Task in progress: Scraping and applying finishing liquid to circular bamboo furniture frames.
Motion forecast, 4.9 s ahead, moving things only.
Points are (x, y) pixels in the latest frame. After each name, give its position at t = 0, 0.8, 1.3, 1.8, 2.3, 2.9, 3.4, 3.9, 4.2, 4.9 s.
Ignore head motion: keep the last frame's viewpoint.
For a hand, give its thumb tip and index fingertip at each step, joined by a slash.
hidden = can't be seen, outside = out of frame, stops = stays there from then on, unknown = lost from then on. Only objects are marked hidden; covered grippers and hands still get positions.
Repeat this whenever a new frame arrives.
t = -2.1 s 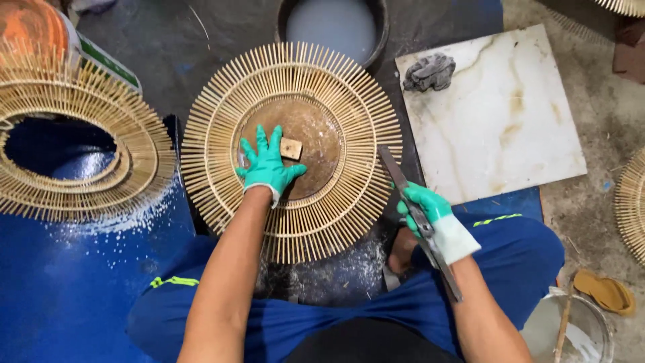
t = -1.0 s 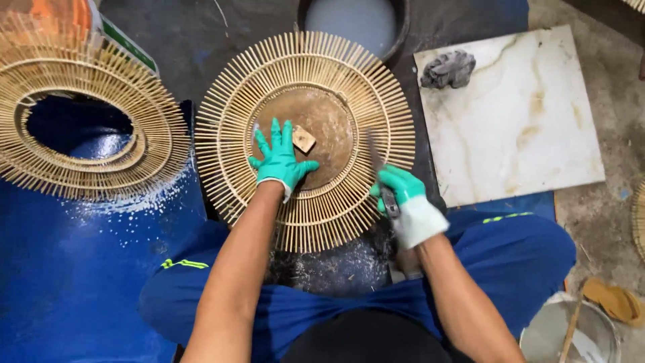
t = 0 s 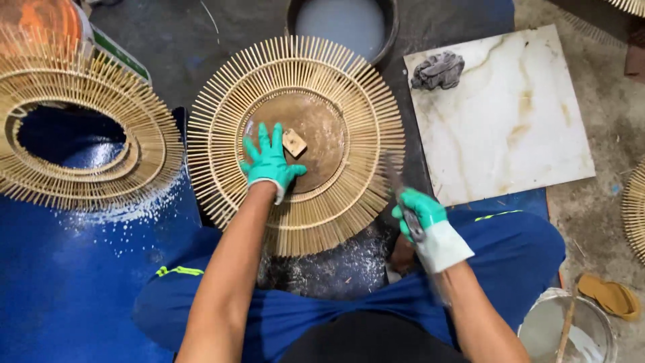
round bamboo spoked frame: (295, 145) (293, 145) (292, 140) (293, 140) (295, 142) (293, 140) (289, 134) (292, 139) stops
wooden turntable disc with center block: (294, 143) (290, 144) (289, 140) (289, 140) (291, 142) (291, 139) (286, 131) (290, 136) stops
long metal scraping blade: (414, 226) (382, 204) (407, 212) (409, 218) (411, 221) (409, 221) (532, 181) (436, 225) (437, 235) (433, 231)
left hand: (307, 172)/(281, 124) (312, 166)/(274, 123) (309, 166)/(275, 121) (307, 168)/(276, 120) (305, 173)/(279, 124) (304, 171)/(278, 123) (303, 165)/(263, 128) (304, 171)/(265, 128) (297, 172)/(271, 123) (312, 172)/(280, 131)
right hand: (411, 197)/(404, 190) (375, 173)/(369, 168) (404, 181)/(398, 176) (403, 187)/(396, 183) (403, 189)/(396, 182) (402, 190)/(396, 181) (488, 176)/(465, 147) (386, 207)/(375, 195) (380, 215)/(373, 200) (378, 213)/(373, 199)

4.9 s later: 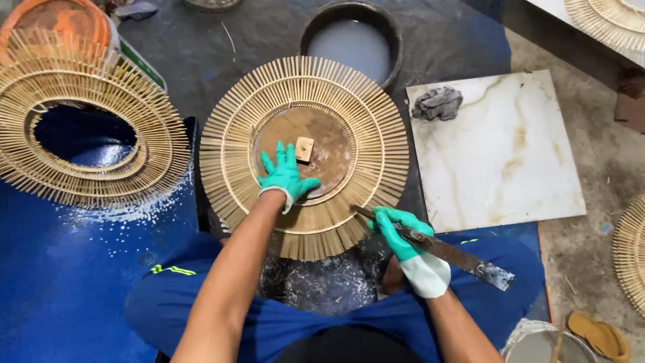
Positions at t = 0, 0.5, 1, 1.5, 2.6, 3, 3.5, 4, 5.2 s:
long metal scraping blade: (433, 247) (431, 243) (444, 214) (432, 226) (412, 236) (401, 227) (406, 232) (426, 206) (428, 239)
left hand: (318, 186)/(290, 145) (313, 186)/(285, 141) (314, 184)/(284, 146) (311, 185)/(280, 141) (315, 181)/(278, 141) (309, 185)/(283, 139) (308, 185)/(284, 139) (310, 176)/(276, 138) (317, 180)/(282, 137)
right hand: (382, 226)/(377, 213) (383, 228)/(380, 213) (400, 202)/(388, 211) (430, 200)/(424, 193) (406, 215)/(403, 201) (401, 203)/(402, 191) (397, 207)/(391, 197) (416, 195)/(423, 174) (381, 225)/(375, 209)

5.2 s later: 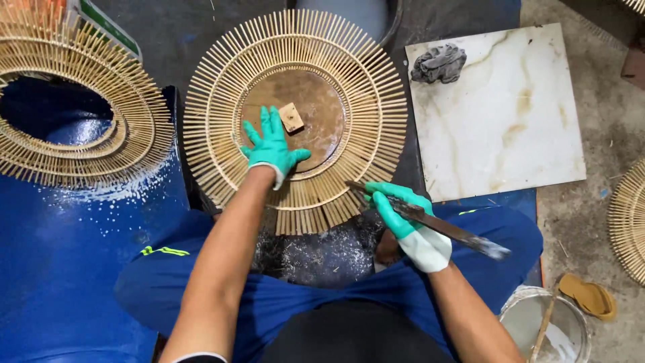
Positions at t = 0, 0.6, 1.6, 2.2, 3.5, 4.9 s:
round bamboo spoked frame: (294, 121) (295, 122) (293, 127) (296, 123) (293, 125) (309, 115)
long metal scraping blade: (427, 219) (431, 223) (421, 220) (415, 229) (436, 217) hidden
right hand: (378, 205)/(372, 188) (381, 204)/(373, 183) (396, 203)/(379, 190) (362, 216)/(354, 198) (388, 202)/(378, 182) unknown

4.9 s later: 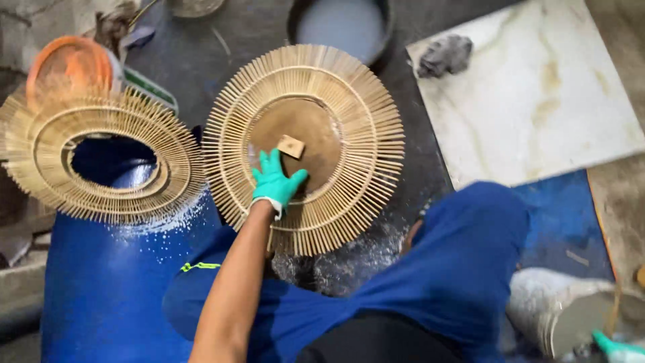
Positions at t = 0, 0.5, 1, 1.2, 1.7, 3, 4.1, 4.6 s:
round bamboo spoked frame: (301, 149) (296, 160) (287, 167) (280, 173) (275, 179) (307, 171) (284, 158) (294, 160)
left hand: (304, 175)/(273, 150) (218, 157)/(190, 154) (210, 216)/(212, 225) (208, 208)/(200, 217) (258, 111)/(250, 112) (214, 168)/(198, 168) (181, 275)/(203, 247) (142, 250)/(181, 224)

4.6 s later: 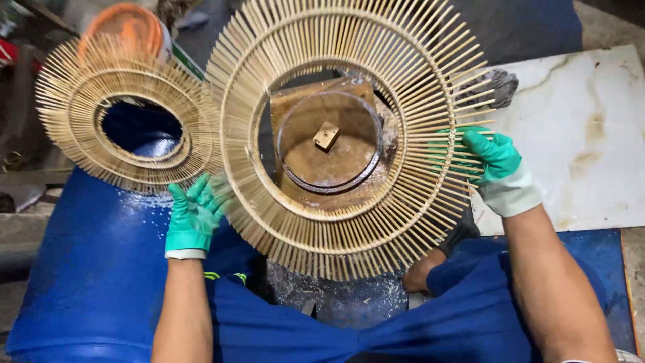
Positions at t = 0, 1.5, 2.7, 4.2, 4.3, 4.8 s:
round bamboo spoked frame: (338, 136) (321, 148) (319, 136) (293, 130) (295, 133) (327, 131)
wooden turntable disc with center block: (326, 138) (326, 138) (326, 138) (290, 127) (292, 131) (322, 122)
left hand: (175, 188)/(213, 176) (223, 191)/(238, 196) (231, 177)/(238, 179) (307, 169)/(277, 137) (308, 169)/(277, 140) (321, 167)/(306, 156)
right hand: (470, 136)/(450, 134) (419, 140)/(419, 151) (429, 125)/(432, 133) outside outside outside

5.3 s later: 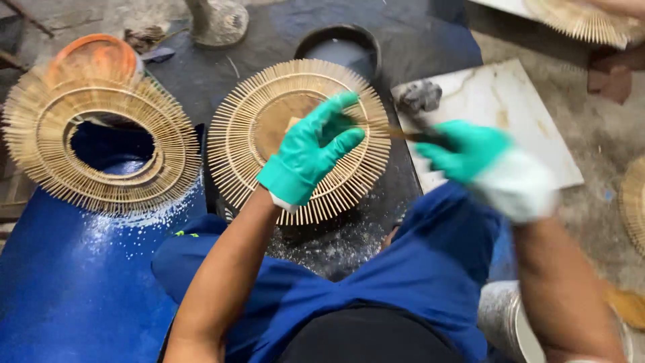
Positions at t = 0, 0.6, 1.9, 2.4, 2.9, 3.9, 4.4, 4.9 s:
round bamboo spoked frame: (298, 139) (298, 139) (268, 101) (271, 105) (272, 111) (272, 107) (274, 113) (278, 109)
wooden turntable disc with center block: (290, 127) (290, 127) (267, 98) (270, 103) (270, 110) (272, 105) stops
long metal scraping blade: (435, 137) (365, 136) (364, 89) (352, 96) (365, 90) (339, 132) (354, 86) (368, 107)
thin bamboo stick: (393, 132) (297, 146) (366, 112) (359, 121) (371, 114) (345, 131) (353, 103) (367, 115)
left hand: (350, 138)/(342, 100) (263, 164)/(259, 165) (286, 145)/(254, 112) (288, 151)/(258, 114) (278, 151)/(257, 117) (289, 143)/(259, 113) (284, 151)/(262, 117) (287, 145)/(262, 113)
right hand: (425, 151)/(427, 146) (351, 133)/(351, 127) (367, 120)/(375, 127) (361, 130)/(367, 137) (372, 122)/(380, 129) (355, 154)/(342, 162) (373, 124)/(373, 132) (362, 123)/(373, 131)

